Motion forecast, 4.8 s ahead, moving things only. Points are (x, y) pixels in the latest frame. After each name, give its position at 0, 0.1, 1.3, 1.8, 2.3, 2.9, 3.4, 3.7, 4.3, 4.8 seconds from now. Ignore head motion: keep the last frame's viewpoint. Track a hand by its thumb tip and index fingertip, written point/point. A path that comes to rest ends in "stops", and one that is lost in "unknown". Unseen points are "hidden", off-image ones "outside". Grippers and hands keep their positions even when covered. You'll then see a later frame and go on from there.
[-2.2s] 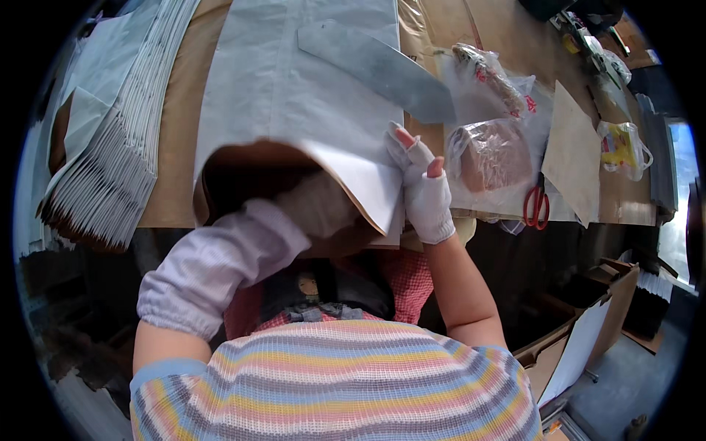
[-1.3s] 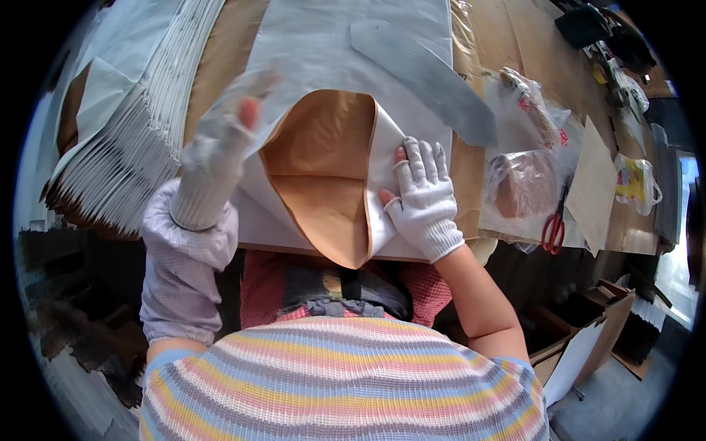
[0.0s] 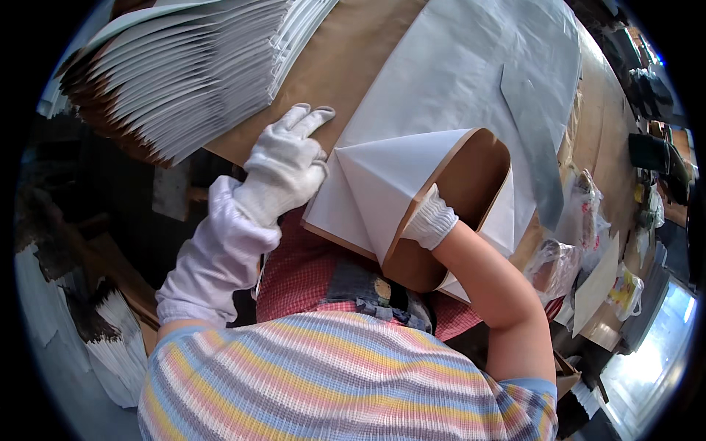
white paper sack with brown lining: (452, 123) (449, 123) (496, 149) (485, 137) (472, 132) (532, 184) (528, 179) (521, 158) (529, 113) (547, 125)
flat gray metal plate: (535, 143) (535, 143) (524, 126) (416, 195) (414, 192) (426, 195) (429, 197) (433, 185) (437, 170) (435, 191)
left hand: (313, 159)/(331, 140) (310, 158)/(324, 139) (391, 205)/(418, 142) (331, 185)/(312, 124) (358, 214)/(374, 180) (346, 211)/(377, 182) (350, 216)/(379, 188) (365, 188)/(374, 183) (397, 153)/(398, 117) (405, 213)/(439, 184)
right hand: (365, 206)/(361, 180) (367, 204)/(363, 178) (537, 170)/(554, 170) (484, 211)/(487, 207) (477, 196)/(480, 191) (421, 222)/(446, 182) (460, 223)/(462, 208) (457, 245)/(467, 239) (462, 195)/(481, 184) (428, 232)/(442, 192)

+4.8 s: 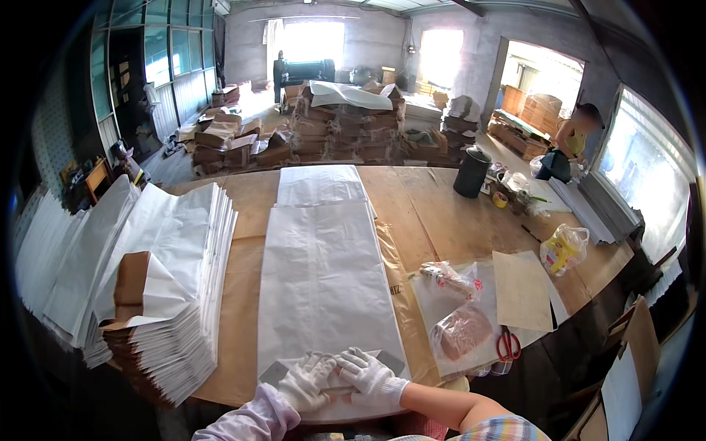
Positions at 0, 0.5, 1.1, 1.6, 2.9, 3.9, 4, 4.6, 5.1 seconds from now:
white paper sack with brown lining: (325, 292) (321, 290) (267, 273) (147, 264) (170, 267) stops
white paper sack with brown lining: (335, 406) (335, 406) (335, 406) (335, 406) (319, 321) (313, 311) (313, 312) (312, 308) (311, 300)
flat gray metal plate: (333, 368) (329, 340) (369, 300) stops
left hand: (326, 391)/(329, 363) (264, 374)/(262, 367) (197, 280)/(202, 280) (102, 308)/(101, 309) (249, 364)/(263, 349) (257, 350)/(254, 360) (257, 349)/(253, 360) (255, 349)/(251, 356) (313, 361)/(315, 329)
right hand: (349, 393)/(337, 366) (370, 332)/(376, 326) (340, 339)/(336, 336) (199, 324)/(197, 312) (393, 368)/(397, 368) (397, 345)/(401, 341) (396, 344)/(400, 341) (384, 343)/(388, 328) (319, 362)/(312, 335)

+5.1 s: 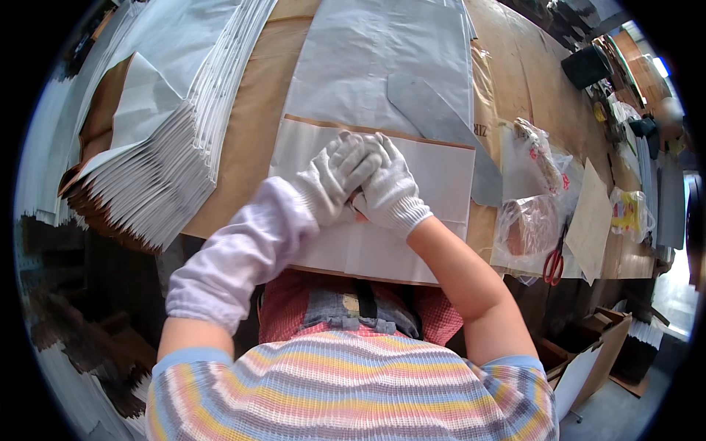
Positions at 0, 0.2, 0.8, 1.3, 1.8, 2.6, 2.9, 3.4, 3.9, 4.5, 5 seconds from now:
white paper sack with brown lining: (377, 110) (379, 121) (387, 106) (377, 112) (388, 135) (390, 133) (376, 130) (383, 129) (387, 135) (386, 133) (382, 124)
left hand: (353, 194)/(368, 151) (315, 197)/(314, 143) (333, 180)/(333, 123) (329, 195)/(330, 134) (328, 184)/(334, 182) (379, 227)/(382, 198) (380, 176)/(382, 143) (397, 201)/(413, 169) (398, 201)/(412, 167) (399, 200)/(414, 167) (381, 227)/(394, 166)
right hand: (359, 196)/(361, 158) (414, 205)/(431, 162) (431, 257)/(450, 225) (384, 221)/(400, 186) (471, 275)/(455, 232) (417, 228)/(435, 189) (408, 233)/(426, 193) (380, 280)/(378, 252) (459, 223)/(466, 225) (380, 301)/(371, 285) (396, 218)/(416, 179)

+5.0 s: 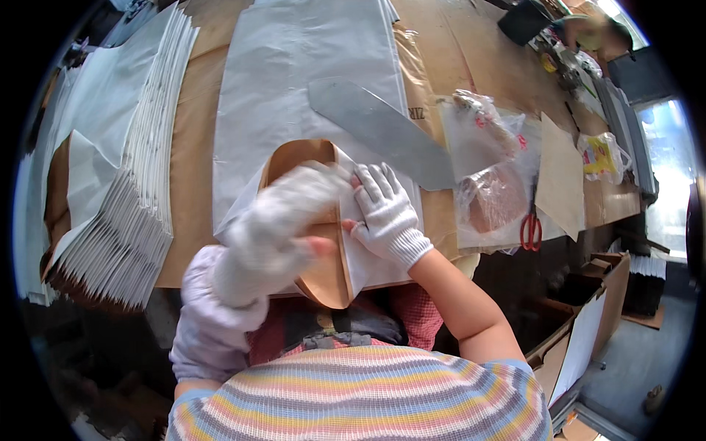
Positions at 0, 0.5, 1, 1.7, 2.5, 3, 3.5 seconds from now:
white paper sack with brown lining: (309, 132) (298, 145) (297, 144) (303, 133) (303, 141) (307, 145) (308, 138)
flat gray metal plate: (384, 130) (384, 130) (384, 130) (384, 130) (384, 130) (384, 130) (372, 119)
left hand: (316, 243)/(321, 175) (260, 245)/(247, 205) (282, 253)/(264, 204) (308, 224)/(287, 172) (278, 250)/(257, 203) (284, 248)/(265, 204) (295, 250)/(279, 198)
right hand: (347, 223)/(358, 179) (323, 248)/(304, 217) (347, 197)/(339, 165) (352, 170)/(342, 152) (291, 144)/(292, 143) (295, 137)/(292, 139) (390, 135)/(408, 116)

